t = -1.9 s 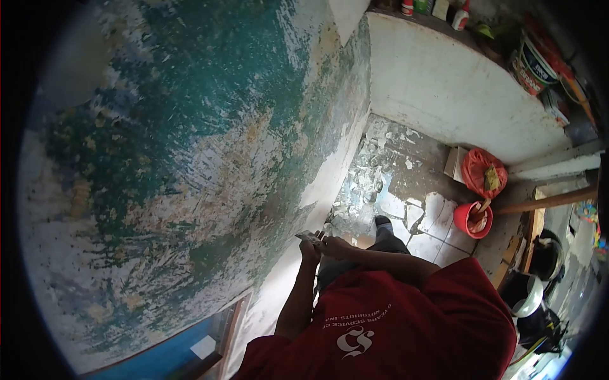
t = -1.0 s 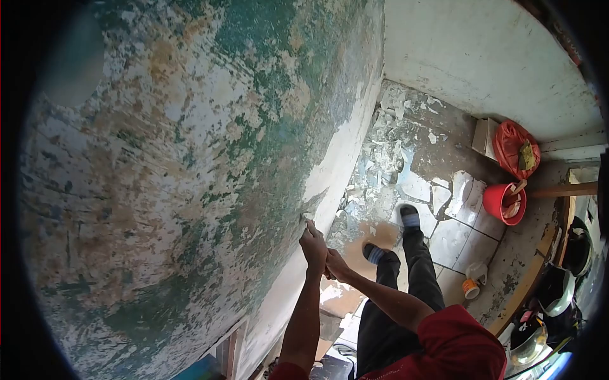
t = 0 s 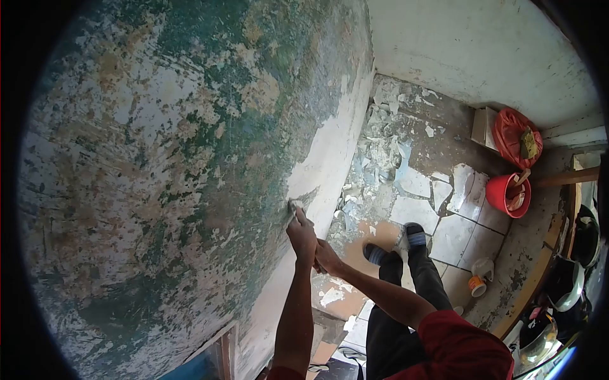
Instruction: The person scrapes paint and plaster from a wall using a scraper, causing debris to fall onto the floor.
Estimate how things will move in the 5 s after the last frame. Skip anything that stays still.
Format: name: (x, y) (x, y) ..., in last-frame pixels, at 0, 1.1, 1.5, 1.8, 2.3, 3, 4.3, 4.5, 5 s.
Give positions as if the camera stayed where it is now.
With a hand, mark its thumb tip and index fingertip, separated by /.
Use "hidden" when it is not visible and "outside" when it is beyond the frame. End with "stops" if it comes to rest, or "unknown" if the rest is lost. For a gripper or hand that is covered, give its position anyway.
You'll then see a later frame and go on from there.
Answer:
metal paint scraper: (304, 228) (300, 226) (303, 231) (304, 234) (301, 220) (306, 237) (311, 229) (311, 226) (312, 217)
left hand: (298, 211)/(307, 225) (296, 207)/(305, 225) (298, 210)/(307, 226) (297, 213)/(308, 229) (299, 199)/(306, 217) (302, 216)/(307, 219) (308, 208)/(313, 214) (310, 210)/(314, 218) (313, 201)/(316, 207)
right hand: (311, 240)/(308, 254) (308, 233)/(305, 257) (310, 237)/(308, 259) (311, 239)/(311, 261) (309, 225)/(304, 251) (313, 244)/(312, 261) (319, 232)/(318, 253) (320, 232)/(318, 252) (323, 222)/(320, 243)

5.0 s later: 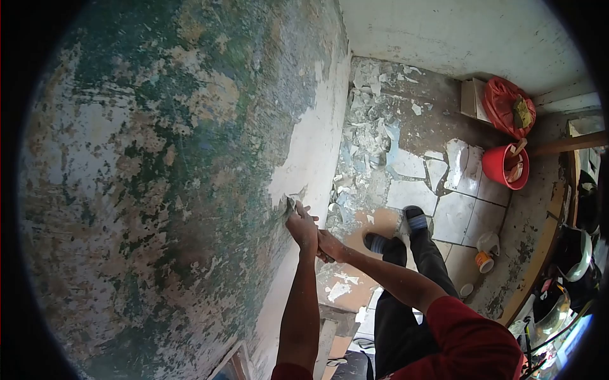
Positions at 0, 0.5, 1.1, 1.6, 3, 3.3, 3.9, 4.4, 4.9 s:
metal paint scraper: (303, 222) (305, 229) (304, 229) (298, 219) (304, 212) (305, 215) (303, 214) (305, 208) (303, 222)
left hand: (301, 205)/(306, 210) (297, 211)/(306, 213) (296, 208)/(299, 207) (295, 199)/(299, 202) (296, 189)/(306, 193) (300, 192)/(310, 198) (297, 188)/(305, 190) (298, 188)/(310, 191) (294, 202)/(305, 204)
right hand: (315, 226)/(315, 248) (317, 231)/(320, 253) (316, 230)/(319, 249) (310, 227)/(309, 243) (316, 213)/(317, 235) (316, 217)/(318, 237) (315, 212)/(316, 233) (319, 211)/(321, 233) (315, 224)/(317, 242)

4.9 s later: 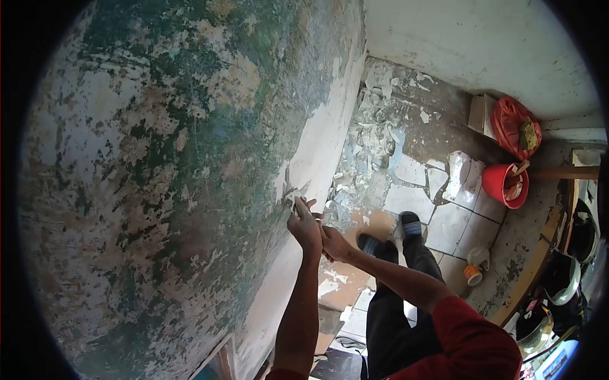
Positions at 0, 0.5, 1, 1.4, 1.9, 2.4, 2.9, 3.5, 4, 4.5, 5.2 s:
metal paint scraper: (305, 219) (304, 258) (282, 259) (282, 232) (279, 235) (281, 240) (290, 232) (285, 232) (289, 235) (285, 228) (289, 214)
left hand: (299, 198)/(310, 201) (285, 243)/(306, 239) (276, 240)/(282, 248) (279, 221)/(280, 233) (279, 218)/(281, 231) (279, 222)/(282, 237) (286, 216)/(290, 231) (288, 221)/(287, 231) (290, 225)/(288, 235) (279, 212)/(284, 229) (294, 206)/(294, 218)
right hand: (317, 222)/(317, 241) (319, 277)/(323, 282) (294, 289)/(296, 271) (287, 256)/(289, 248) (287, 255)/(286, 253) (291, 253)/(291, 249) (303, 252)/(305, 248) (296, 250)/(294, 245) (302, 249)/(298, 239) (297, 253)/(298, 249) (293, 237)/(298, 241)

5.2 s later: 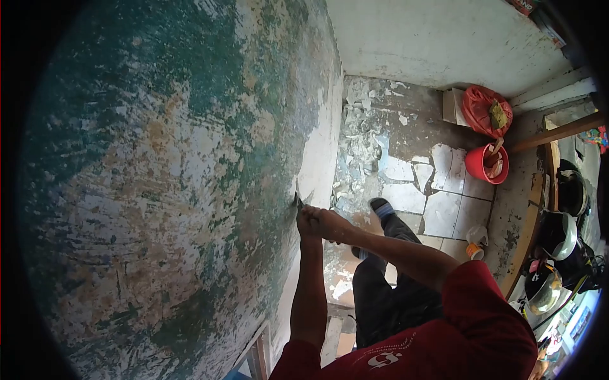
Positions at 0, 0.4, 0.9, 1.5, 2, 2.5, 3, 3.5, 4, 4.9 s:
metal paint scraper: (304, 211) (303, 219) (300, 223) (304, 217) (298, 217) (298, 214) (301, 214) (300, 213) (300, 208) (303, 192)
left hand: (305, 207)/(307, 217) (306, 214)/(306, 222) (300, 222)/(300, 228) (306, 217)/(307, 222) (297, 217)/(297, 224) (297, 206)/(298, 214) (302, 212)/(302, 219) (297, 208)/(298, 217) (298, 207)/(300, 212) (308, 197)/(308, 204)
right hand: (311, 220)/(314, 223) (317, 226)/(321, 227) (309, 229)/(307, 226) (313, 224)/(313, 229) (310, 230)/(311, 230) (309, 217)/(305, 215) (313, 218)/(311, 216) (310, 218)/(309, 216) (311, 214)/(308, 207) (311, 202)/(309, 204)

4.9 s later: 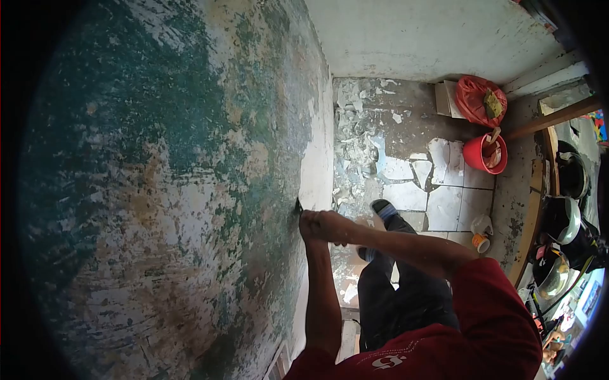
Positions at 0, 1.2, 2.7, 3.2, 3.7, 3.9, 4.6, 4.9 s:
metal paint scraper: (305, 216) (305, 215) (312, 205) (314, 193) (311, 207) (315, 210) (313, 206) (312, 203)
left hand: (310, 217)/(311, 225) (305, 212)/(306, 220) (310, 203)/(310, 210) (314, 193)/(314, 196) (310, 207)/(311, 212) (313, 206)/(314, 213) (313, 202)/(313, 208) (310, 203)/(310, 208)
right hand: (315, 230)/(313, 230) (321, 223)/(320, 226) (325, 213)/(322, 211) (323, 198)/(322, 204) (322, 211)/(325, 219) (325, 210)/(319, 210) (326, 209)/(328, 213) (323, 206)/(326, 210)

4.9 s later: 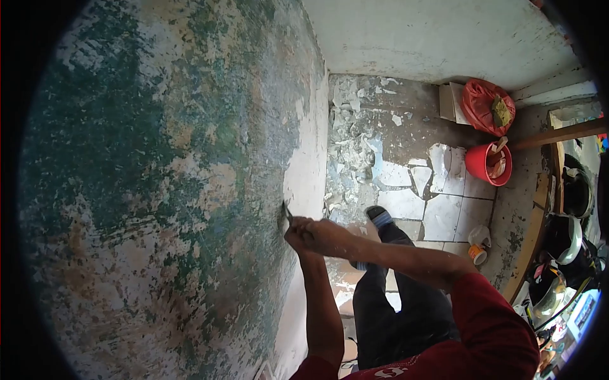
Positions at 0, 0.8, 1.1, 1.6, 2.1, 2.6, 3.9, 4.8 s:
metal paint scraper: (295, 223) (300, 203) (299, 201) (297, 200) (297, 214) (300, 199) (294, 189) (294, 176)
left hand: (294, 220)/(293, 226) (303, 200)/(301, 209) (298, 200)/(298, 207) (298, 198)/(297, 205) (300, 209)/(298, 217) (302, 197)/(300, 202) (299, 189)/(297, 195) (296, 176)/(298, 183)
right hand: (305, 233)/(309, 235) (308, 209)/(307, 212) (308, 211)/(310, 214) (304, 208)/(299, 209) (309, 216)/(311, 219) (313, 208)/(308, 208) (306, 194)/(302, 197) (302, 182)/(300, 186)

